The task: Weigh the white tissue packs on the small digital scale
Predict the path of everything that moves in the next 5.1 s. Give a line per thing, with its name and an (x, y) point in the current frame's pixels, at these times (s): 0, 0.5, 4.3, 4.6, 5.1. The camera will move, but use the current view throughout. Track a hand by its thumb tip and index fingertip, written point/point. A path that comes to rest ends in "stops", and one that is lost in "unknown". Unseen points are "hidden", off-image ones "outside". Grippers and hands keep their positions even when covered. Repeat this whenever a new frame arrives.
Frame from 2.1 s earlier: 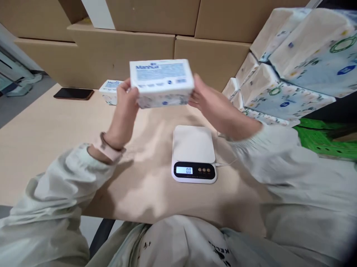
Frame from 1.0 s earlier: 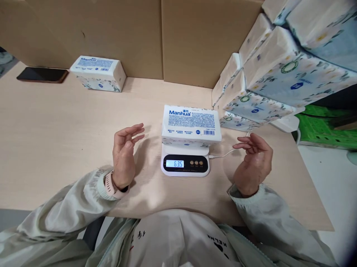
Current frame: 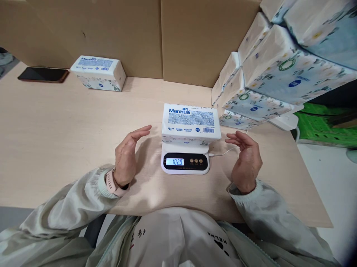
white Manhua tissue pack: (99, 73) (99, 73) (118, 64) (149, 106) (164, 113)
left hand: (133, 137)/(148, 132) (137, 143)/(155, 128) (97, 74)/(109, 76) (132, 122)/(143, 106) (142, 118)/(152, 102)
right hand: (244, 148)/(236, 132) (231, 150)/(223, 129) (144, 45)/(132, 49) (169, 99)/(168, 84) (186, 115)/(173, 111)

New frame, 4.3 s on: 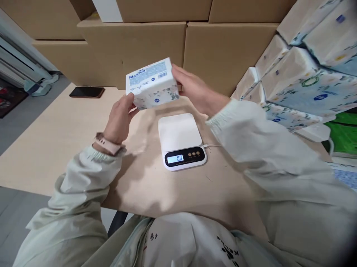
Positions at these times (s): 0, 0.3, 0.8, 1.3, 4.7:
white Manhua tissue pack: (152, 85) (176, 117) (186, 123) (350, 171) (350, 171)
white Manhua tissue pack: (334, 41) (334, 41) (334, 41) (334, 41) (246, 113)
left hand: (137, 94)/(143, 94) (164, 132)/(170, 118) (171, 129)/(177, 114) (166, 141)/(166, 123) (214, 148)/(216, 107)
right hand: (174, 70)/(162, 72) (194, 113)/(191, 99) (209, 126)/(194, 122) (235, 148)/(227, 133) unknown

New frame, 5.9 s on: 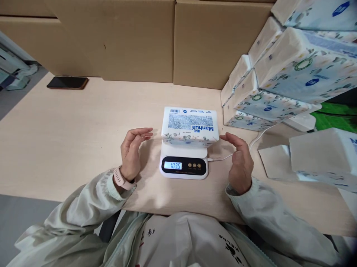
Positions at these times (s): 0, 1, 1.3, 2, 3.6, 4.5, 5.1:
white Manhua tissue pack: (190, 126) (190, 126) (190, 126) (152, 117) (118, 82) stops
white Manhua tissue pack: (307, 68) (307, 68) (307, 68) (307, 68) (228, 96) (186, 125) (186, 125)
left hand: (141, 133)/(147, 132) (143, 133)/(147, 133) (142, 132)/(148, 129) (134, 122)/(139, 114) unknown
right hand: (234, 151)/(225, 134) (239, 151)/(223, 144) (245, 147)/(227, 140) (172, 128)/(163, 116) (292, 117)/(303, 85) (249, 161)/(249, 137) (258, 163)/(248, 137)

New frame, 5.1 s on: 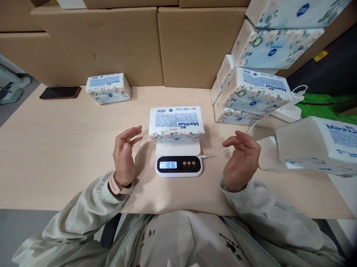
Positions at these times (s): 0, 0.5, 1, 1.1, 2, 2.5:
left hand: (127, 141)/(136, 131) (128, 140)/(137, 132) (131, 140)/(139, 132) (132, 140)/(140, 132) (148, 147)/(143, 133) (150, 147)/(143, 132)
right hand: (245, 156)/(234, 131) (243, 154)/(229, 133) (241, 150)/(222, 144) (241, 150)/(222, 144) (241, 149)/(219, 147) (237, 145)/(218, 144)

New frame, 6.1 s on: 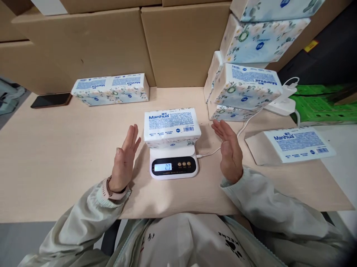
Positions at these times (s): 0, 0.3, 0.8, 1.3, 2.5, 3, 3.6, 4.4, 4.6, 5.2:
white Manhua tissue pack: (293, 145) (293, 145) (293, 145) (293, 145) (293, 145) (293, 145) (243, 119) (174, 129) stops
white Manhua tissue pack: (172, 128) (172, 128) (172, 128) (172, 128) (72, 77) (66, 77) stops
left hand: (114, 147)/(134, 126) (114, 146)/(135, 127) (114, 145)/(136, 126) (116, 143)/(137, 125) (45, 73)/(42, 64) (209, 92)/(230, 93) (199, 137)/(221, 117) (122, 139)/(133, 136) (124, 139)/(133, 136) (127, 140)/(135, 138)
right hand: (222, 144)/(223, 121) (219, 145)/(218, 124) (218, 146)/(215, 125) (215, 144)/(208, 125) (177, 135)/(163, 121) unknown

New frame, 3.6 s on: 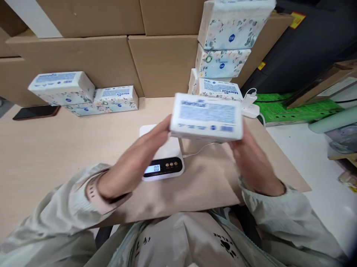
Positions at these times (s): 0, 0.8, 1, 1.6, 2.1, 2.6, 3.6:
white Manhua tissue pack: (206, 119) (161, 132) (161, 132) (161, 132) (161, 132) (161, 132) (105, 84)
left hand: (173, 132)/(190, 118) (113, 144)/(123, 141) (115, 144)/(123, 141) (117, 144)/(126, 142) (119, 145)/(127, 143) (120, 144)/(128, 142) (115, 98)/(101, 81)
right hand: (234, 143)/(234, 111) (210, 137)/(201, 132) (210, 138)/(199, 135) (209, 138)/(197, 140) stops

